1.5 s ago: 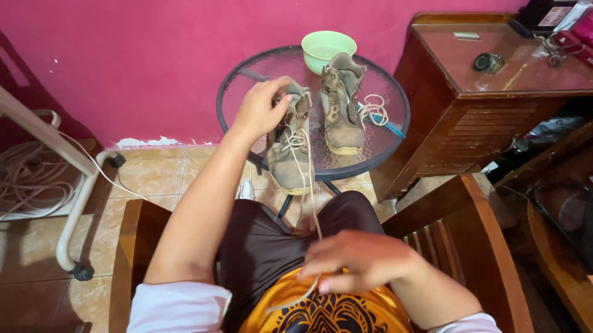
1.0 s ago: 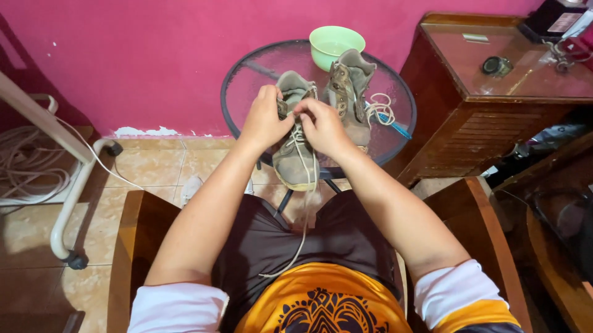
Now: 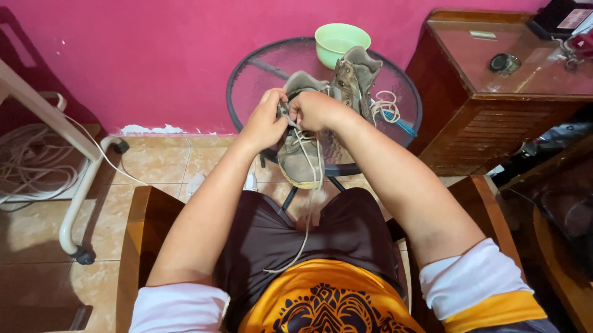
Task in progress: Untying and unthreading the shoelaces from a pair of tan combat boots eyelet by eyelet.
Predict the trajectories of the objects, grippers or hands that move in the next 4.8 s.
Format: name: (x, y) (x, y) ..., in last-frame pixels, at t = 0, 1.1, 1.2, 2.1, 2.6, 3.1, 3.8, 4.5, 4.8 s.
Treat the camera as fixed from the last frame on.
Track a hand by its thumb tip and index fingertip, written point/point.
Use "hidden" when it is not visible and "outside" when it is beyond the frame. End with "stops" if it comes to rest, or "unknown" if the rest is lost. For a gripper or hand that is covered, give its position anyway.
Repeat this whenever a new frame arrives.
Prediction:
beige shoelace: (307, 155) (307, 156) (308, 156) (312, 158) (317, 155) (312, 143) (315, 154) (324, 119) (332, 189)
left hand: (284, 121)/(286, 102) (282, 123)/(284, 106) (283, 123)/(286, 106) (281, 123)/(285, 110) (284, 125)/(289, 114) (282, 122)/(286, 112) (300, 129)/(297, 112) (299, 130)/(297, 121) (296, 129)/(298, 121)
right hand: (299, 126)/(292, 123) (301, 117)/(305, 122) (300, 117)/(304, 121) (303, 117)/(300, 112) (315, 104)/(309, 100) (315, 80)/(308, 85) (308, 122)/(309, 122) (359, 49)/(354, 57) (316, 137)/(313, 133)

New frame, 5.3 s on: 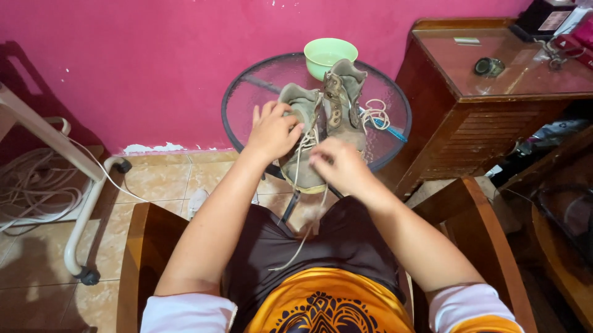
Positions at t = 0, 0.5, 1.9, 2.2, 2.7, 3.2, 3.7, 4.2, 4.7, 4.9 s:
beige shoelace: (308, 150) (314, 144) (304, 143) (308, 145) (306, 146) (313, 142) (299, 131) (292, 145) (289, 147) (293, 153)
left hand: (300, 129)/(297, 129) (308, 128)/(307, 131) (291, 110)/(287, 101) (307, 129)/(310, 125) (304, 122)/(308, 101) (314, 129)/(316, 126) (262, 88)/(266, 90) (260, 120)/(280, 120) (272, 176)/(280, 169) (296, 184)/(296, 167)
right hand: (312, 163)/(312, 161) (335, 120)/(329, 120) (323, 123)/(321, 121) (322, 123)/(320, 121) (326, 125)/(324, 123) (329, 127)/(327, 125) (334, 127)/(331, 124) (311, 135)/(310, 128) (294, 108)/(288, 108) (290, 120)/(290, 121)

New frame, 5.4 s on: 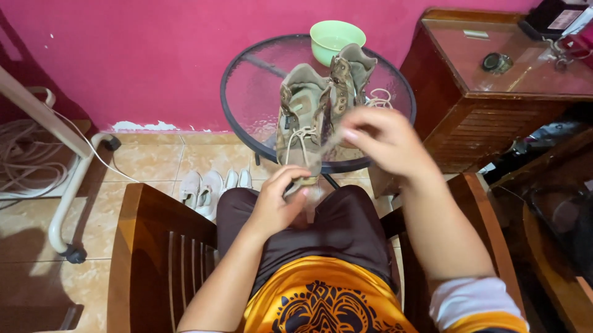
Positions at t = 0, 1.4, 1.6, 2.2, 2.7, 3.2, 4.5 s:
beige shoelace: (308, 148) (323, 173) (344, 158) (300, 156) (311, 157) (321, 175) (296, 162)
left hand: (309, 192)/(312, 176) (385, 326)/(373, 302) (366, 258)/(362, 241) (294, 155)/(300, 143) (302, 154)/(298, 150) (303, 146)/(294, 147) (263, 152)/(263, 155)
right hand: (344, 132)/(342, 135) (340, 212)/(320, 211) (413, 193)/(391, 182) (315, 149)/(307, 141) (317, 158)/(329, 156) (309, 240)/(316, 232) (320, 175)/(310, 162)

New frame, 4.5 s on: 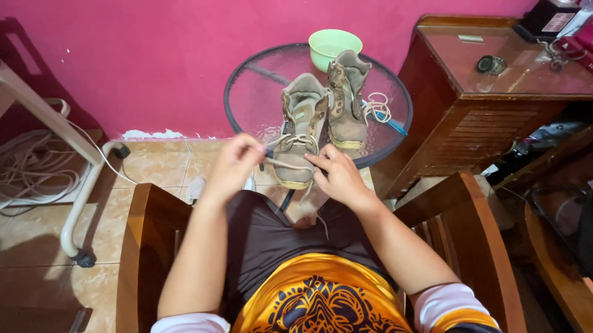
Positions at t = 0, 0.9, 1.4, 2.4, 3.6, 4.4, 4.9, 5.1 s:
beige shoelace: (292, 157) (289, 151) (292, 143) (312, 140) (301, 139) (297, 132) (315, 138) (320, 137)
left hand: (261, 148)/(261, 151) (271, 177)/(263, 167) (291, 148)/(290, 139) (306, 136)/(304, 133) (293, 133)/(294, 121) (275, 117)/(275, 118) (312, 134)/(320, 125) (317, 135)/(318, 135)
right hand: (317, 172)/(307, 160) (295, 193)/(288, 189) (299, 145)/(304, 144) (315, 143)/(314, 138) (307, 131)/(300, 125) (323, 130)/(319, 129) (322, 128)/(317, 127) (329, 129)/(322, 129)

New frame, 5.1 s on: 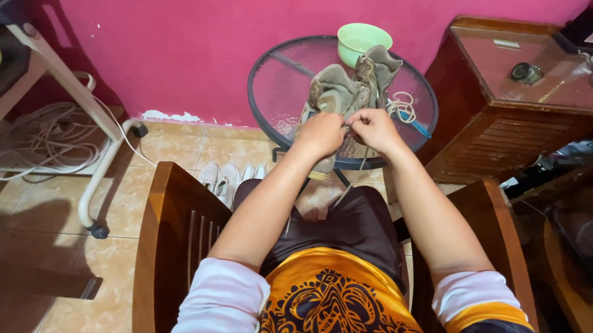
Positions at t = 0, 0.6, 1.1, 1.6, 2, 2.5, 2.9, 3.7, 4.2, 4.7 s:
beige shoelace: (345, 131) (339, 134) (316, 126) (313, 143) (311, 143) (327, 163) (317, 150) (318, 159) (319, 161) (316, 152)
left hand: (342, 128)/(343, 128) (335, 129)/(333, 129) (259, 90)/(257, 79) (295, 169)/(302, 166) (194, 164)/(213, 173) (387, 318)/(412, 290) (299, 177)/(312, 163) (307, 126)/(312, 112) (306, 129)/(313, 121) (305, 134)/(308, 122)
right hand: (354, 124)/(347, 123) (353, 126)/(346, 125) (358, 126)/(352, 125) (354, 127)/(349, 125) (356, 126)/(352, 124) (330, 132)/(326, 124) (315, 134)/(317, 123) (319, 133)/(316, 126) stops

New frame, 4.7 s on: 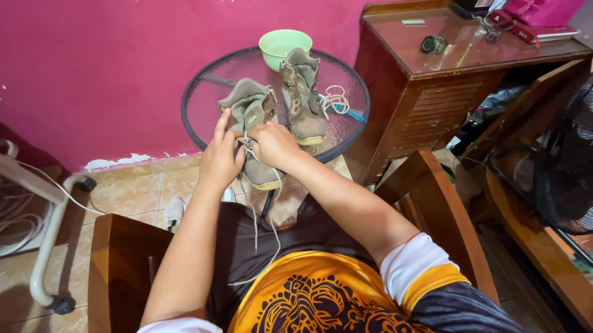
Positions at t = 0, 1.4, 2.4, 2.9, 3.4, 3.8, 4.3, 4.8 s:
beige shoelace: (259, 164) (262, 136) (267, 139) (274, 156) (273, 151) (272, 158) (277, 181) (281, 173)
right hand: (253, 145)/(252, 142) (274, 110)/(270, 114) (313, 127)/(290, 113) (362, 177)/(332, 160) (440, 233)/(417, 230) (378, 237)/(354, 235) (281, 201)/(289, 176) (296, 192)/(301, 200)

